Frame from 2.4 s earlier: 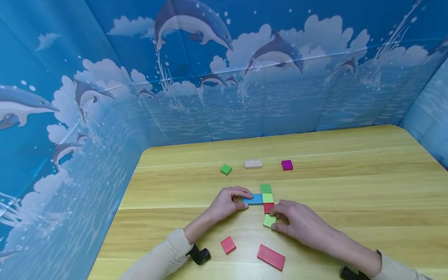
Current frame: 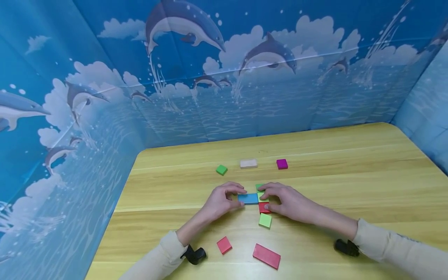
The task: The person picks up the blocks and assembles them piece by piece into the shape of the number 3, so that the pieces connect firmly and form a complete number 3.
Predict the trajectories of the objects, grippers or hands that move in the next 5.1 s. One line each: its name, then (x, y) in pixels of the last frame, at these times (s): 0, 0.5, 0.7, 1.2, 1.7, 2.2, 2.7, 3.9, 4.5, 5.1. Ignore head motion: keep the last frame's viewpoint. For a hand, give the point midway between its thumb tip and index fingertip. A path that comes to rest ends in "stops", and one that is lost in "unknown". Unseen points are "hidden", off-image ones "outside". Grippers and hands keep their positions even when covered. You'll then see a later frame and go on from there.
long red rectangular block: (267, 256) (267, 256) (267, 256) (266, 256) (267, 260) (267, 259) (256, 244) (244, 225) (245, 225) (249, 232)
left hand: (253, 199) (263, 219) (268, 235) (272, 257) (272, 262) (270, 261) (262, 247) (249, 227) (250, 229) (255, 236)

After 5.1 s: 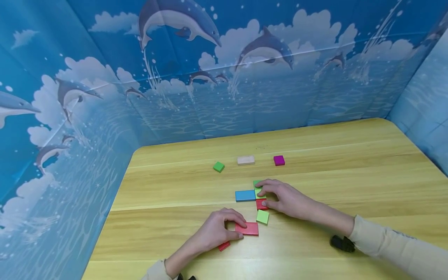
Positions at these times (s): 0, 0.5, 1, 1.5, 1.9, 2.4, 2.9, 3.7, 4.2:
red square block: (223, 245) (223, 245) (223, 245) (223, 245) (222, 242) (220, 239) (220, 229) (225, 222) (228, 223)
left hand: (252, 232) (254, 232) (250, 228) (238, 231) (235, 241) (232, 240) (231, 230) (236, 222) (238, 224)

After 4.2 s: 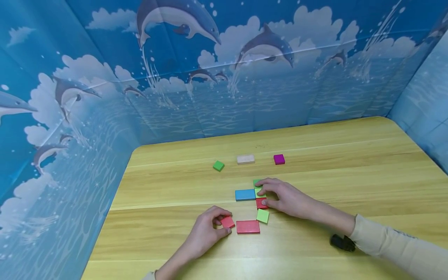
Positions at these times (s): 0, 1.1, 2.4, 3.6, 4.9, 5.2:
left hand: (238, 223) (236, 214) (249, 197) stops
right hand: (267, 200) (267, 200) (267, 200) (263, 196) (281, 162) (284, 161)

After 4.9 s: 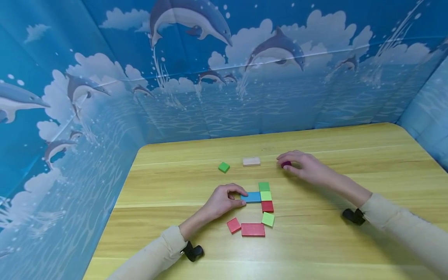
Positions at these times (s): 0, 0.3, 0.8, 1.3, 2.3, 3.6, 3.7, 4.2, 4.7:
magenta square block: (286, 163) (285, 164) (285, 163) (283, 165) (270, 170) (262, 176) stops
right hand: (288, 166) (291, 164) (293, 164) (291, 166) (277, 170) (268, 178) stops

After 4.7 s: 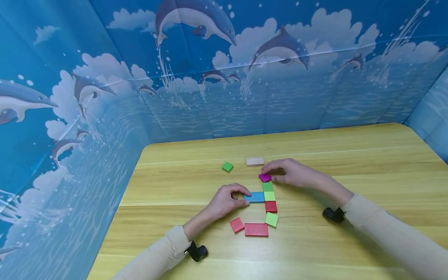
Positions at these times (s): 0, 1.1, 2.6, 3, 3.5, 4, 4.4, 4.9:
left hand: (257, 199) (257, 201) (257, 178) (255, 166) (257, 163) (260, 165) (260, 165) (257, 170)
right hand: (273, 176) (275, 199) (277, 203) stops

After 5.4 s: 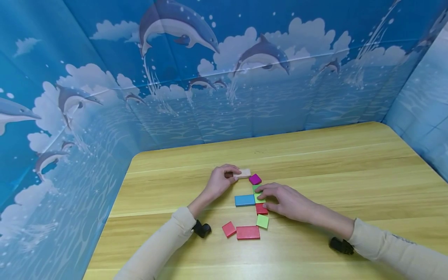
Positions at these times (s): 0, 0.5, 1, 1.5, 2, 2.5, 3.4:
green square block: (217, 170) (217, 170) (217, 170) (217, 170) (218, 171) (219, 174) (227, 177)
left hand: (246, 176) (246, 177) (244, 174) (233, 169) (228, 171) (228, 173) (236, 178)

